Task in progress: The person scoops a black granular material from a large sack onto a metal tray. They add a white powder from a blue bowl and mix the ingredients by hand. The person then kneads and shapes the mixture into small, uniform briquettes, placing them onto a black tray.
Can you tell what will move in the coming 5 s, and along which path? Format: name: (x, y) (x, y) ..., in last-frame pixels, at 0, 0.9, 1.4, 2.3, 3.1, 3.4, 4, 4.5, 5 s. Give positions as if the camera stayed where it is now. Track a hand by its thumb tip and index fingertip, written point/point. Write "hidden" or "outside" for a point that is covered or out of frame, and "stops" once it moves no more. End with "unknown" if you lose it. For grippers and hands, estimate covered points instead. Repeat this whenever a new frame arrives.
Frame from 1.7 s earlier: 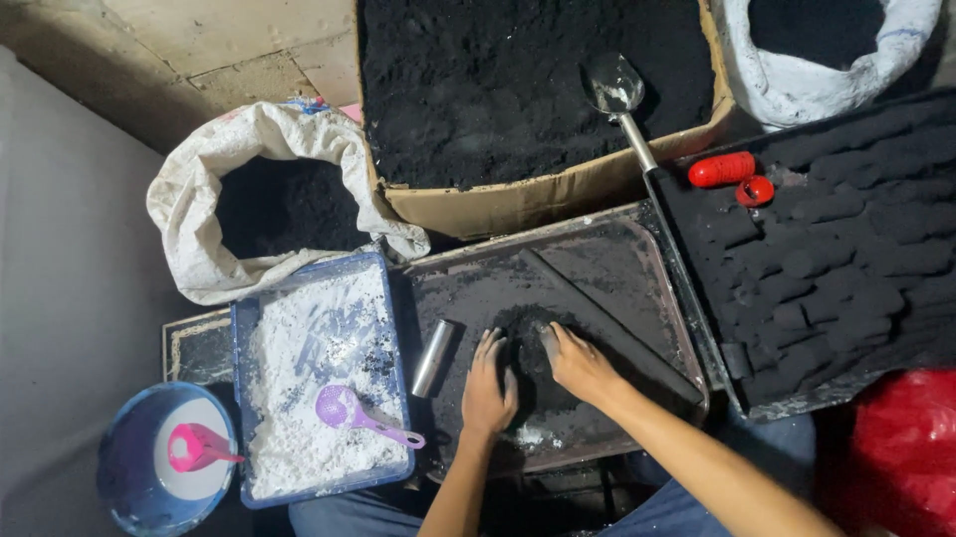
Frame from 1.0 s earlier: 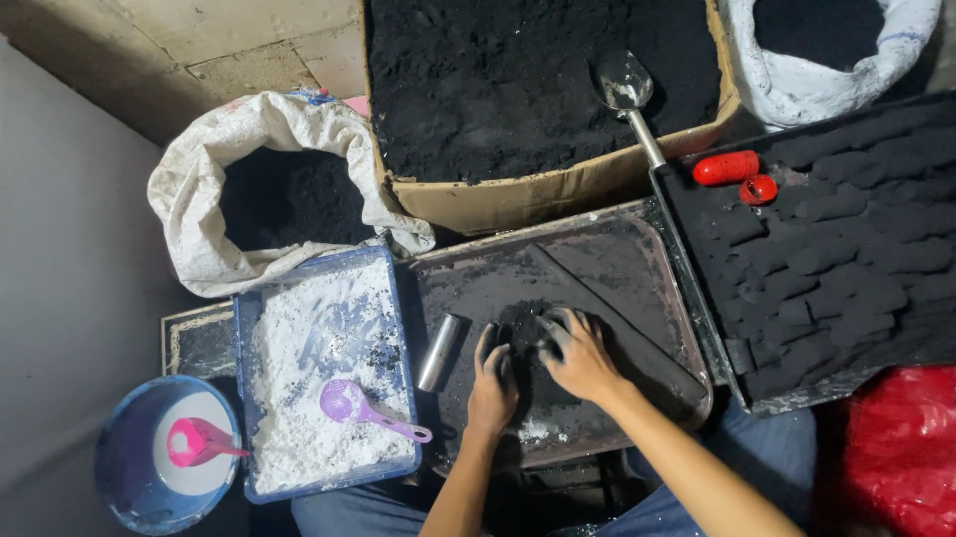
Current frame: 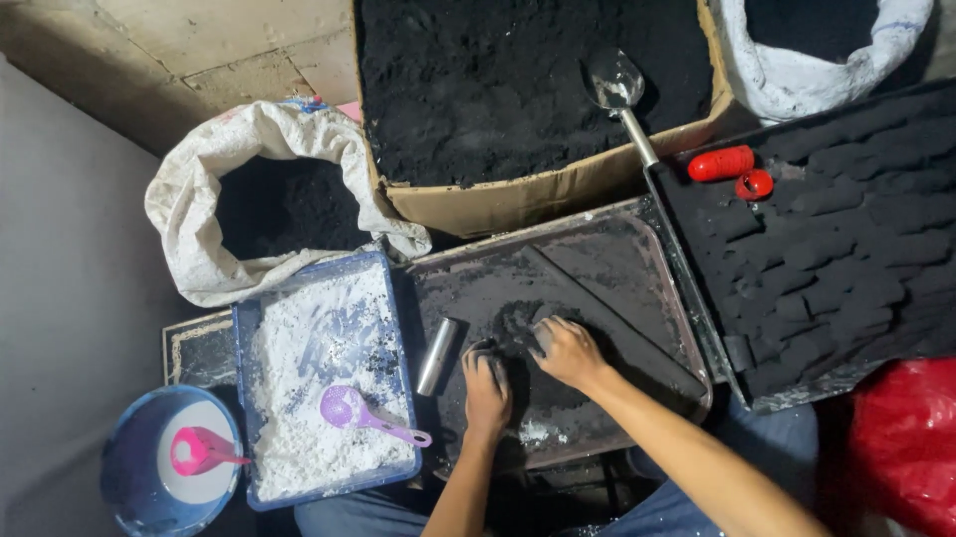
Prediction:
long dark rod: (614, 321) (614, 321) (614, 321) (614, 321) (559, 287) (533, 263) stops
pile of black granular mixture: (530, 352) (543, 351) (534, 357) (537, 355) (551, 355) (550, 354) (541, 357) (540, 355) (547, 353)
left hand: (499, 360)/(492, 356) (499, 366)/(498, 348) (501, 359)/(499, 345) (503, 360)/(496, 345) (508, 361)/(499, 345) (506, 359)/(499, 342) (522, 369)/(519, 333) (517, 362)/(507, 328) (524, 364)/(519, 335)
right hand: (532, 350)/(533, 330) (536, 377)/(526, 350) (525, 350)/(531, 334) (538, 372)/(532, 337) (569, 305)/(562, 284) (550, 281)/(520, 255) (540, 404)/(529, 329) (530, 344)/(522, 330) (564, 353)/(558, 328)

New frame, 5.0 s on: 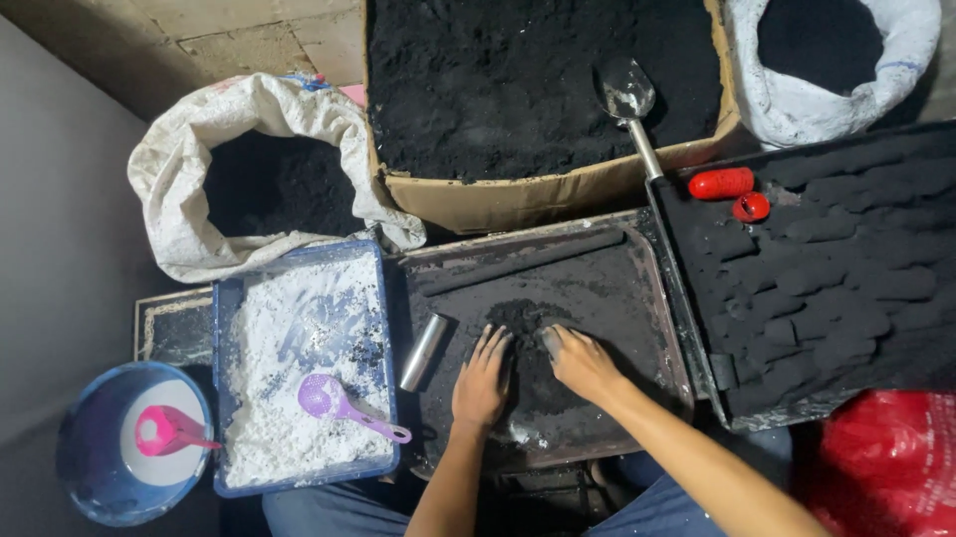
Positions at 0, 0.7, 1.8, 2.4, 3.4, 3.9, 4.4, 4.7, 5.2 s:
left hand: (511, 365)/(508, 335) (508, 364)/(501, 359) (512, 357)/(502, 343) (508, 359)/(499, 342) (508, 355)/(501, 344) (507, 355)/(500, 343) (509, 363)/(500, 340) (523, 369)/(510, 328) (515, 360)/(509, 330)
right hand: (552, 357)/(548, 331) (525, 328)/(532, 310) (527, 317)/(533, 297) (488, 318)/(480, 301) (537, 330)/(545, 312) (558, 363)/(565, 361) (529, 389)/(547, 305) (531, 370)/(520, 343) (536, 356)/(540, 328)

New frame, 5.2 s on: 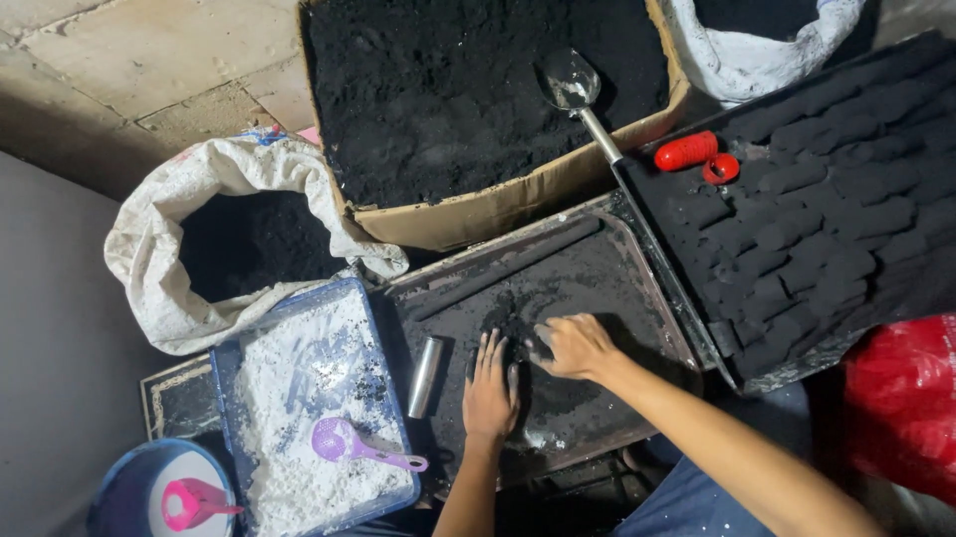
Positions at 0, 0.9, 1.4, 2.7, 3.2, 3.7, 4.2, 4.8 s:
right hand: (537, 360)/(535, 330) (562, 341)/(559, 325) (582, 368)/(575, 339) (553, 368)/(546, 351) (556, 343)/(554, 335) (539, 333)/(528, 323) (581, 363)/(571, 348) (567, 364)/(563, 352)

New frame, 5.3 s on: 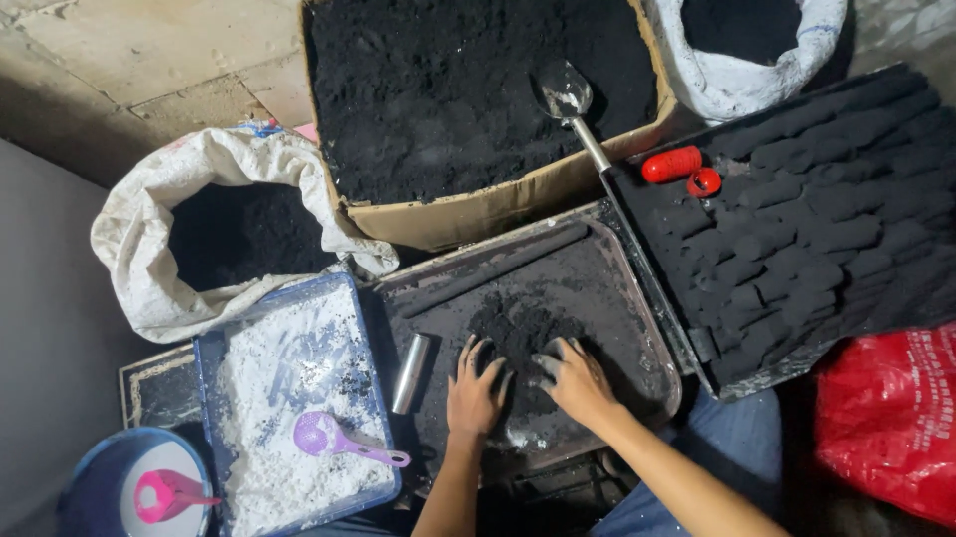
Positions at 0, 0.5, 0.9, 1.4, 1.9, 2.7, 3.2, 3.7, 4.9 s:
left hand: (511, 377)/(505, 364) (507, 377)/(501, 360) (505, 377)/(500, 360) (505, 377)/(499, 358) (503, 373)/(497, 358) (502, 372)/(494, 353) (496, 373)/(494, 350) (506, 371)/(488, 337) (500, 365)/(490, 336)
right hand: (540, 383)/(537, 363) (553, 382)/(547, 369) (562, 368)/(563, 353) (547, 380)/(545, 369) (554, 379)/(555, 364) (563, 372)/(557, 373) (561, 376)/(560, 365) (517, 395)/(501, 330) (513, 376)/(514, 316)

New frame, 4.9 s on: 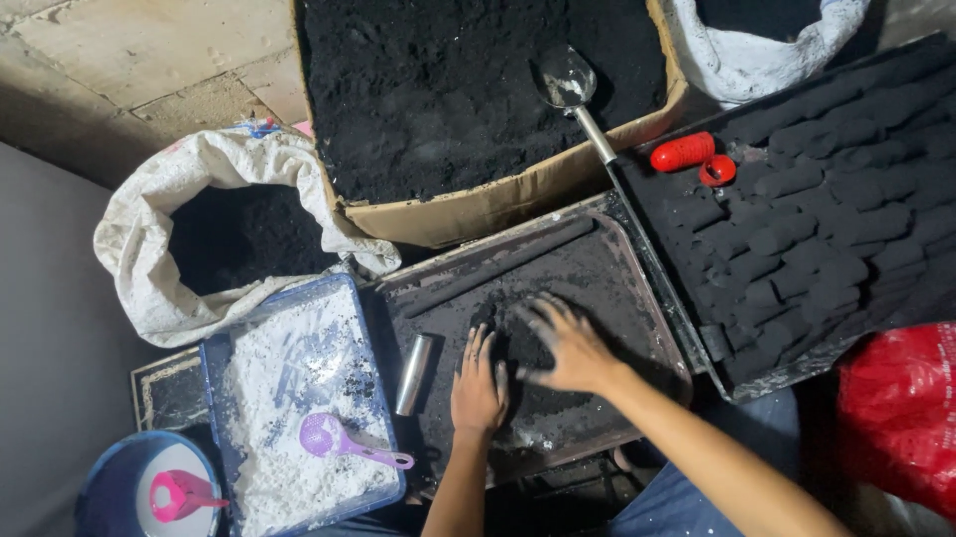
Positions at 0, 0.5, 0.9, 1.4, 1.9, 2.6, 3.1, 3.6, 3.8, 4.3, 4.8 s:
pile of black granular mixture: (523, 351) (524, 349) (531, 354) (537, 353) (540, 353) (539, 356) (542, 354) (540, 359) (534, 356) (519, 359) (531, 358)
left hand: (503, 364)/(493, 335) (501, 365)/(494, 337) (498, 364)/(496, 339) (501, 364)/(497, 340) (505, 364)/(498, 332) (517, 370)/(498, 330) (517, 370)/(499, 328) (521, 370)/(500, 327) (511, 365)/(495, 338) (505, 365)/(486, 327) (506, 365)/(498, 359)
right hand: (516, 377)/(516, 315) (521, 370)/(515, 349) (545, 349)/(545, 328) (546, 327)/(549, 305) (563, 327)/(573, 320) (575, 358)/(573, 343) (579, 351)/(584, 337) (576, 356)/(575, 346) (531, 405)/(558, 314) (516, 378)/(500, 351) (530, 332)/(535, 314)

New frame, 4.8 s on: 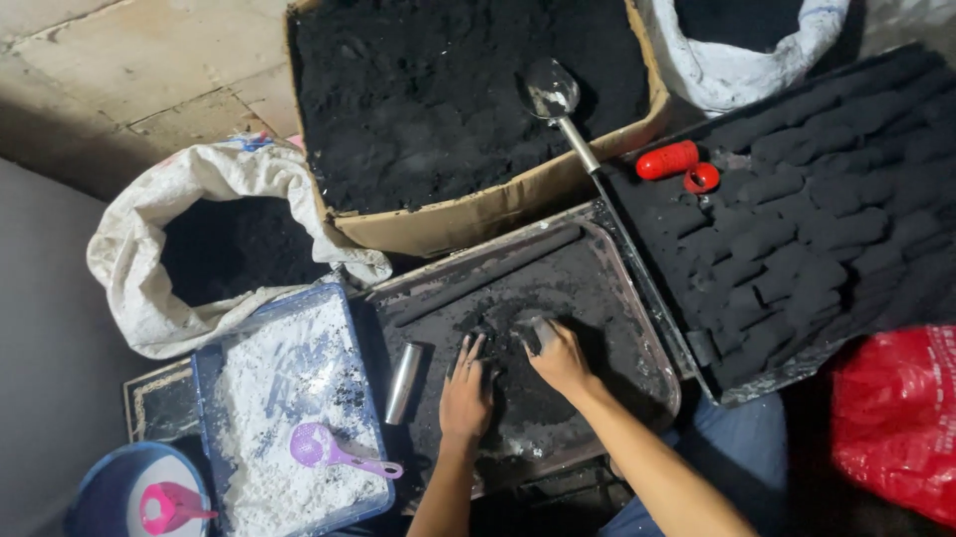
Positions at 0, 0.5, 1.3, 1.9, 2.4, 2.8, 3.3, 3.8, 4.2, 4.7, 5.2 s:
pile of black granular mixture: (520, 367) (524, 358) (513, 354) (490, 366) (500, 367) (507, 371) (520, 371) (521, 372) (524, 373) (502, 379) (501, 381)
left hand: (495, 374)/(488, 368) (502, 376)/(487, 378) (494, 371)/(483, 362) (485, 363)/(458, 332) (482, 366)/(457, 335) (482, 367)/(459, 335) (481, 368)/(461, 338) (482, 367)/(465, 340) (483, 367)/(466, 342) (479, 371)/(477, 341) (486, 373)/(468, 335)
right hand: (519, 341)/(524, 323) (530, 395)/(541, 333) (529, 358)/(539, 339) (493, 382)/(477, 333) (490, 355)/(485, 337) (488, 350)/(491, 336) (529, 329)/(534, 309) (541, 336)/(549, 311) (534, 308)/(566, 293) (504, 429)/(495, 359) (508, 385)/(489, 370)

